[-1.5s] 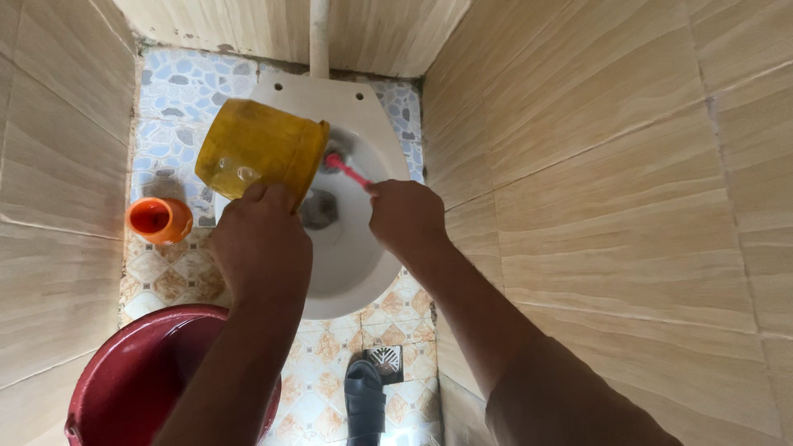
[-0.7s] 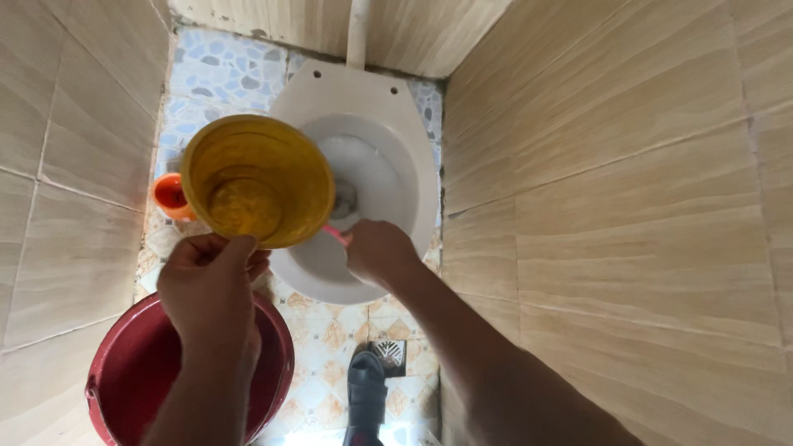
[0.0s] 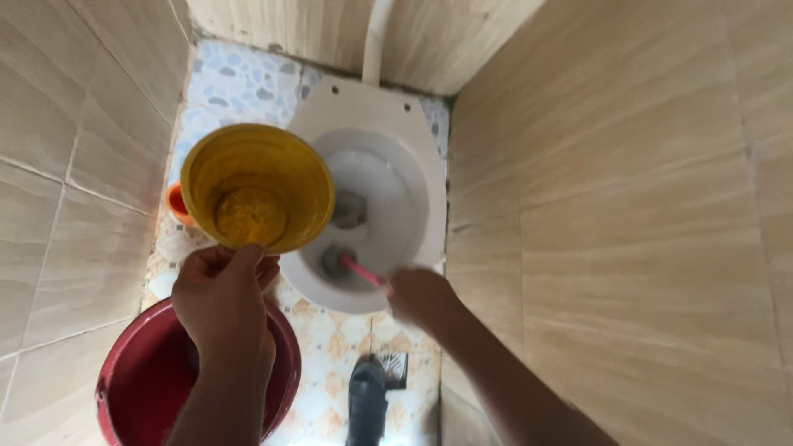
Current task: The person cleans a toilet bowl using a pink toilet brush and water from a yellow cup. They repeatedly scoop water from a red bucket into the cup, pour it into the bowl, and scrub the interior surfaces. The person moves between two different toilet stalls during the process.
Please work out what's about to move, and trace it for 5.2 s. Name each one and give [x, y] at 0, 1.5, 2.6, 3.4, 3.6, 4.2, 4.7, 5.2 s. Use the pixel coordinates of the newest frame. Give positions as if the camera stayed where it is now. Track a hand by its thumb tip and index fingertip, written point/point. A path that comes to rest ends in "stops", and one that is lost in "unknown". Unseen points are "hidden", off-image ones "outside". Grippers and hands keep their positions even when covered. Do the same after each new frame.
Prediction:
yellow plastic cup: [258, 190] [226, 190] [245, 180] [235, 157] [241, 173] [258, 174] [237, 151] [190, 200]
pink toilet brush: [367, 275] [342, 214] [356, 267] [344, 241] [355, 197] [381, 235] [373, 251] [370, 268]
left hand: [260, 245]/[246, 246] [229, 243]/[214, 242] [246, 236]/[232, 236] [238, 215]/[221, 222] [239, 234]/[227, 232] [249, 235]/[238, 236] [246, 214]/[231, 209] [192, 272]/[179, 272]
right hand: [398, 298]/[399, 295] [370, 225]/[360, 219] [381, 281]/[367, 275] [363, 261]/[373, 273] [376, 217]/[364, 207] [398, 256]/[395, 251] [400, 267]/[387, 263] [398, 295]/[387, 286]

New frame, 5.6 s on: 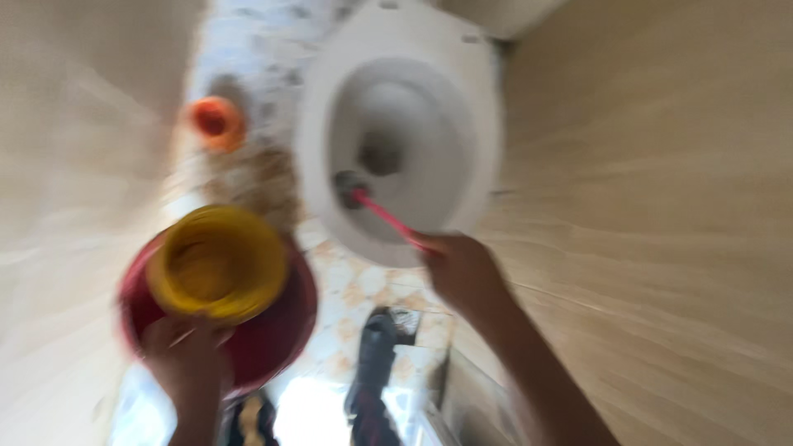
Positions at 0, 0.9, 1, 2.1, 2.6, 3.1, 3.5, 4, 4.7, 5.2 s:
yellow plastic cup: [219, 264] [211, 299] [215, 300] [212, 297] [258, 205] [378, 99] [385, 63] [388, 81] [343, 90] [349, 102]
pink toilet brush: [392, 222] [253, 296] [254, 295] [263, 292] [419, 188] [445, 146] [457, 126] [475, 143] [388, 192] [426, 240]
left hand: [204, 315]/[190, 312] [211, 319]/[196, 323] [215, 314]/[196, 314] [191, 340]/[194, 344] [219, 262]/[225, 258] [362, 107]/[342, 106] [388, 78]/[372, 94] [386, 96]/[373, 105] [335, 118]/[324, 122] [328, 132]/[320, 134]
right hand: [423, 249]/[408, 232] [284, 318]/[273, 305] [283, 309]/[275, 300] [312, 321]/[287, 296] [465, 266]/[455, 223] [465, 170]/[447, 156] [483, 156]/[467, 142] [509, 175]/[497, 168] [432, 213]/[409, 201] [472, 264]/[441, 249]

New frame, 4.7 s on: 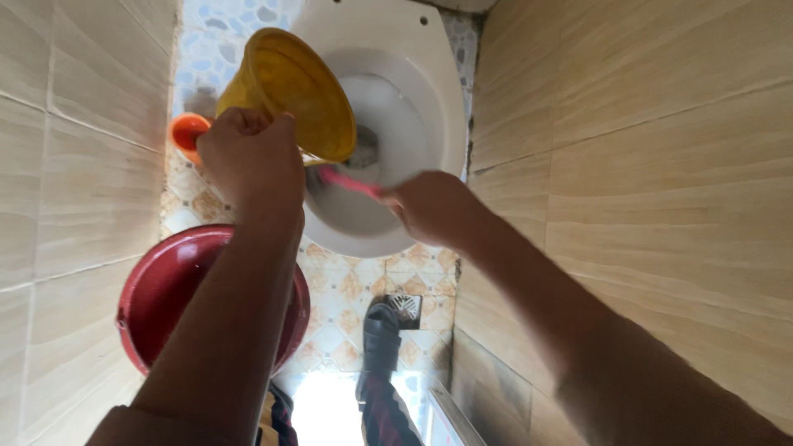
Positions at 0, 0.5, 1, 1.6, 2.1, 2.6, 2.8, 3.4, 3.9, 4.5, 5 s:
yellow plastic cup: [291, 97] [296, 107] [326, 133] [369, 121] [296, 91] [330, 134] [331, 124] [311, 134] [323, 154] [398, 142] [282, 139]
pink toilet brush: [359, 187] [402, 229] [443, 191] [418, 210] [373, 130] [403, 223] [392, 189] [444, 211] [431, 184] [452, 240] [386, 229]
left hand: [287, 124]/[278, 129] [279, 138]/[273, 141] [339, 162]/[327, 164] [374, 139]/[358, 144] [317, 117]/[292, 113] [352, 169]/[342, 163] [357, 147]/[338, 148] [304, 172]/[295, 183] [354, 187]/[338, 184] [419, 201]/[421, 192] [286, 175]/[269, 183]
right hand: [403, 202]/[382, 193] [448, 248]/[418, 236] [469, 214]/[457, 205] [450, 227]/[434, 220] [385, 151]/[377, 145] [436, 228]/[422, 226] [398, 195]/[388, 184] [480, 213]/[464, 212] [459, 207]/[446, 196] [475, 253]/[450, 242] [420, 252]/[407, 242]

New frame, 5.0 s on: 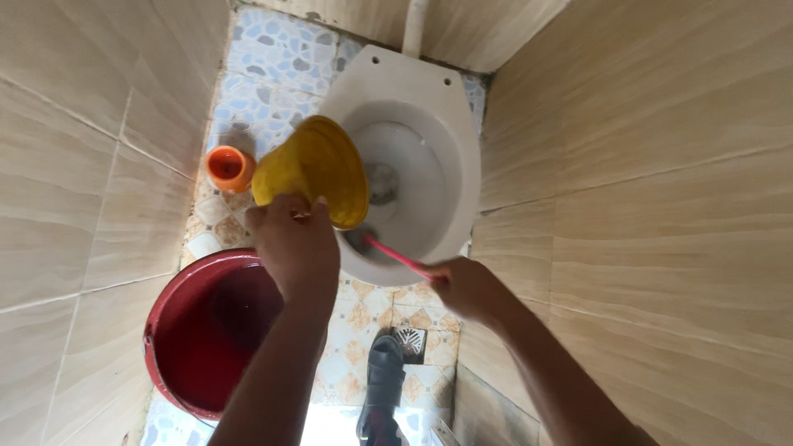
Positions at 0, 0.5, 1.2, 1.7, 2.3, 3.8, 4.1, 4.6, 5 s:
yellow plastic cup: [313, 173] [277, 193] [240, 301] [271, 328] [239, 314] [340, 376] outside outside outside
pink toilet brush: [403, 259] [375, 200] [389, 243] [428, 249] [406, 259] hidden hidden hidden hidden
red bucket: [235, 334] [235, 334] [235, 334] [235, 334] [234, 339] [324, 411] outside outside outside
left hand: [321, 206]/[305, 212] [263, 233]/[264, 243] [238, 331]/[242, 337] [272, 380]/[268, 383] [275, 400]/[274, 411] [388, 367]/[359, 349] outside outside outside
right hand: [434, 282]/[420, 272] [401, 222]/[391, 212] [419, 268]/[406, 254] [461, 257]/[446, 253] [444, 287]/[430, 271] unknown

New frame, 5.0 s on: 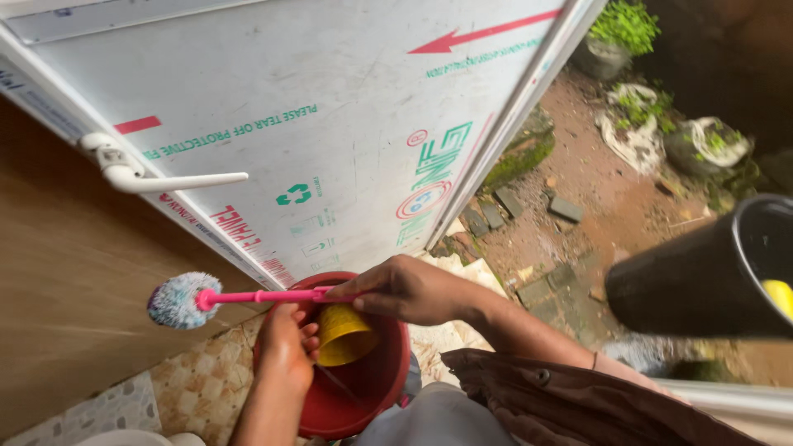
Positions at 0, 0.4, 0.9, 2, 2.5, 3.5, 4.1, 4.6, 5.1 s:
yellow plastic cup: [344, 336] [367, 322] [383, 311] [522, 251] [562, 223] [620, 121] [626, 79] [597, 48] [564, 18]
pink toilet brush: [273, 296] [337, 255] [454, 261] [628, 200] [652, 186] [765, 21] outside outside outside
red bucket: [335, 356] [356, 335] [377, 313] [532, 238] [567, 200] [649, 88] [659, 37] [625, 5] outside
left hand: [291, 303]/[300, 314] [345, 280]/[350, 291] [392, 256]/[392, 267] [542, 211]/[538, 213] [591, 185]/[588, 184] [638, 56]/[628, 62] outside/[637, 2] outside outside
right hand: [358, 306]/[329, 296] [409, 290]/[387, 270] [499, 320]/[486, 290] [669, 261]/[653, 243] [673, 236]/[662, 226] [781, 61]/[772, 51] [771, 8]/outside outside outside

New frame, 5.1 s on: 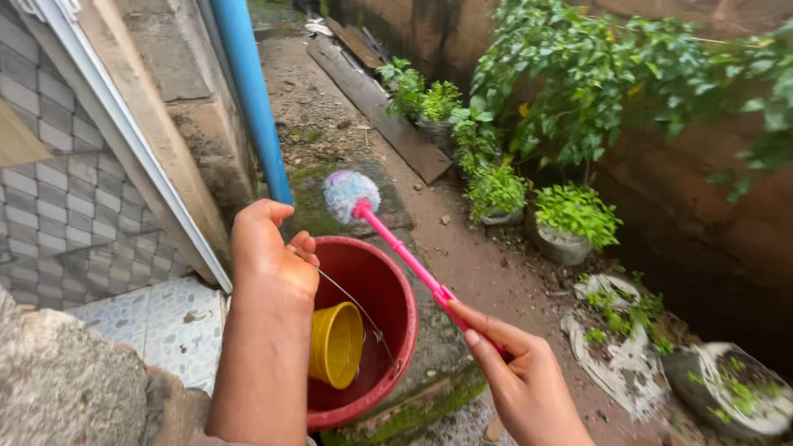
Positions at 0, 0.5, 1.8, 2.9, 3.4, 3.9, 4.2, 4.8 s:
yellow plastic cup: [333, 344] [290, 284] [126, 154] outside outside outside outside outside
pink toilet brush: [406, 255] [303, 177] [66, 12] outside outside outside outside outside
red bucket: [328, 332] [271, 278] [105, 157] outside outside outside outside outside
left hand: [285, 212]/[280, 215] [233, 183]/[231, 190] outside outside outside outside outside outside
right hand: [470, 341]/[456, 311] [364, 224]/[350, 212] [152, 11]/[134, 20] outside outside outside outside outside

